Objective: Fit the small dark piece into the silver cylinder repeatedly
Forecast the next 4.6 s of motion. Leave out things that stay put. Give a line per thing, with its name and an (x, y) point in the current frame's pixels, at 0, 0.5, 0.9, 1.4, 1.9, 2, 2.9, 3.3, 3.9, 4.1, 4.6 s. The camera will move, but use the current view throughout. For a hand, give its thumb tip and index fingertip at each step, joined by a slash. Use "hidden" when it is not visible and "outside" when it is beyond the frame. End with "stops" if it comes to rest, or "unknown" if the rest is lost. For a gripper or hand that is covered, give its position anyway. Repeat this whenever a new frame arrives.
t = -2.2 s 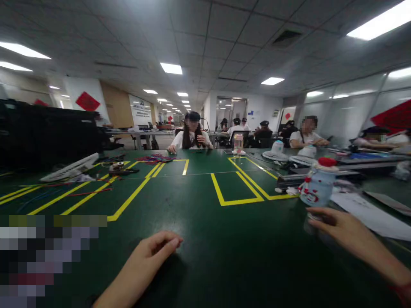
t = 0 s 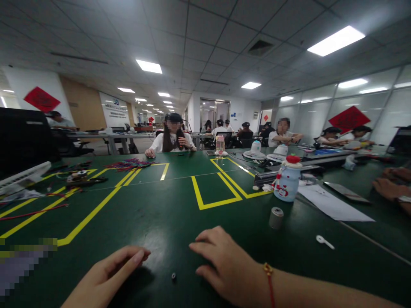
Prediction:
silver metal cylinder: (275, 218) (275, 218) (275, 218) (275, 218) (276, 219) (277, 218) (179, 272) (186, 269) (263, 224) (277, 215) (277, 215)
left hand: (145, 253)/(151, 255) (146, 253)/(151, 261) (148, 250)/(152, 259) (149, 251)/(151, 262) (149, 251)/(152, 260) (149, 251)/(152, 260) (176, 254)/(181, 263) (177, 278)/(183, 274) (142, 238)/(147, 238) (141, 238)/(146, 238) (143, 241)/(146, 242)
right hand: (200, 274)/(190, 248) (249, 208)/(248, 210) (282, 203)/(280, 206) (280, 205)/(278, 211) (281, 214)/(277, 210) (279, 214)/(276, 210) (183, 294)/(180, 258) (191, 289)/(184, 255) unknown

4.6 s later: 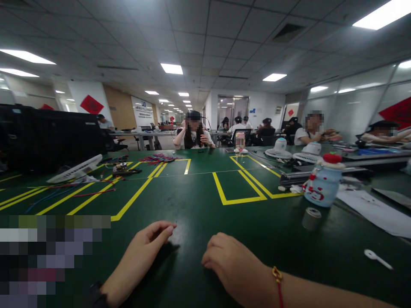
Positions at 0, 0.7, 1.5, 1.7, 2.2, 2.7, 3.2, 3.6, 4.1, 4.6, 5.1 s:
silver metal cylinder: (311, 219) (311, 219) (282, 218) (275, 218) (209, 256) (214, 255) (258, 226) (319, 224) stops
left hand: (176, 226)/(177, 227) (175, 225)/(177, 228) (176, 226)/(177, 229) (176, 226)/(178, 230) (207, 246)/(214, 243) (199, 254)/(209, 241) (186, 241)/(189, 225) (172, 223)/(172, 220) stops
right hand: (209, 260)/(205, 265) (315, 201)/(320, 210) unknown

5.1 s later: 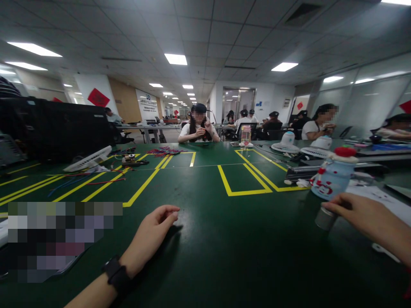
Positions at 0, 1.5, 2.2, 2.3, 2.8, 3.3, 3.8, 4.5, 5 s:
silver metal cylinder: (326, 218) (220, 238) (330, 219) (330, 218) (330, 218) (330, 218) (330, 218) (294, 212) (214, 238)
left hand: (180, 211)/(180, 210) (207, 233)/(212, 235) (174, 206)/(177, 206) (177, 208)/(179, 208) (178, 211)/(181, 213) (181, 213)/(184, 217) (182, 221)/(189, 223) (181, 223)/(191, 220) (206, 232)/(213, 225)
right hand: (326, 201)/(331, 208) (222, 252)/(215, 226) (318, 218)/(323, 204) (316, 218)/(327, 201) (215, 235)/(213, 238) (333, 202)/(337, 207) (331, 202)/(336, 209) (294, 217)/(291, 198) (216, 254)/(212, 218)

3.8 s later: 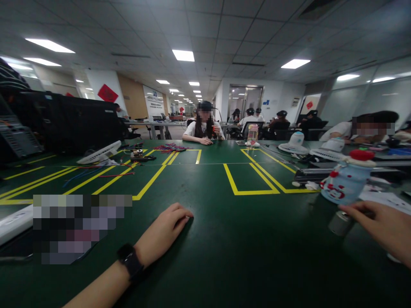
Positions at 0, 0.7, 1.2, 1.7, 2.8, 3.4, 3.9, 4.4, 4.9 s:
silver metal cylinder: (341, 223) (303, 215) (222, 236) (223, 237) (308, 211) (333, 217) (333, 217) (333, 217) (272, 215)
left hand: (190, 217)/(196, 220) (188, 219)/(197, 217) (214, 230)/(220, 223) (218, 234)/(223, 232) (188, 215)/(193, 214) (185, 209)/(187, 211) (187, 209)/(189, 211) (187, 210)/(189, 213) (187, 211)/(189, 215)
right hand: (343, 207)/(348, 214) (303, 220)/(300, 201) (223, 251)/(220, 216) (223, 251)/(220, 222) (301, 214)/(303, 201) (220, 241)/(217, 238) (336, 202)/(336, 200) (337, 207)/(338, 209) (278, 218)/(271, 201)

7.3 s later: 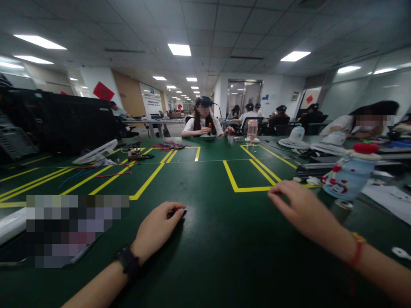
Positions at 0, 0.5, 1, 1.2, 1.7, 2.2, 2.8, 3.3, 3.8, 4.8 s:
silver metal cylinder: (340, 211) (340, 211) (340, 211) (340, 211) (304, 200) (220, 236) (223, 235) (274, 210) (292, 211) (326, 211)
left hand: (184, 208)/(185, 208) (184, 209)/(186, 210) (185, 210)/(186, 210) (185, 209)/(186, 210) (184, 209)/(186, 210) (212, 221)/(218, 221) (210, 231)/(212, 238) (185, 206)/(189, 205) (182, 204)/(183, 201) (184, 206)/(184, 203)
right hand: (275, 199)/(274, 198) (342, 198)/(345, 199) (343, 200)/(345, 201) (342, 199)/(347, 201) (309, 199)/(307, 191) (222, 253)/(220, 219) (227, 251)/(220, 220) (271, 216)/(270, 199) (286, 217)/(286, 198) (339, 200)/(339, 202)

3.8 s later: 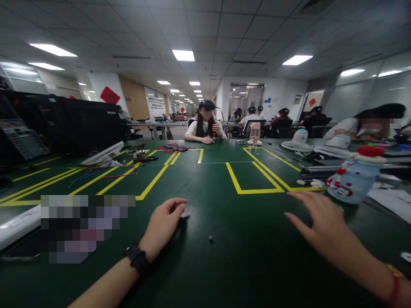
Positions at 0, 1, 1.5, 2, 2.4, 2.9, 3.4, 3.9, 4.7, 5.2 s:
silver metal cylinder: (296, 213) (331, 214) (331, 214) (329, 214) (231, 223) (222, 227) (238, 223) (340, 211) (338, 212) (336, 213)
left hand: (186, 204)/(187, 201) (189, 206)/(189, 204) (189, 206)/(189, 204) (187, 206)/(189, 204) (189, 207)/(192, 206) (223, 213)/(225, 217) (211, 227)/(216, 217) (186, 213)/(190, 208) (185, 213)/(188, 211) (185, 213)/(187, 212)
right hand: (289, 218)/(289, 199) (344, 202)/(343, 205) (340, 205)/(342, 203) (328, 211)/(333, 203) (234, 231)/(230, 217) (221, 242)/(221, 213) (239, 234)/(235, 211) (329, 212)/(340, 201) (298, 194)/(299, 192) (341, 201)/(345, 202)

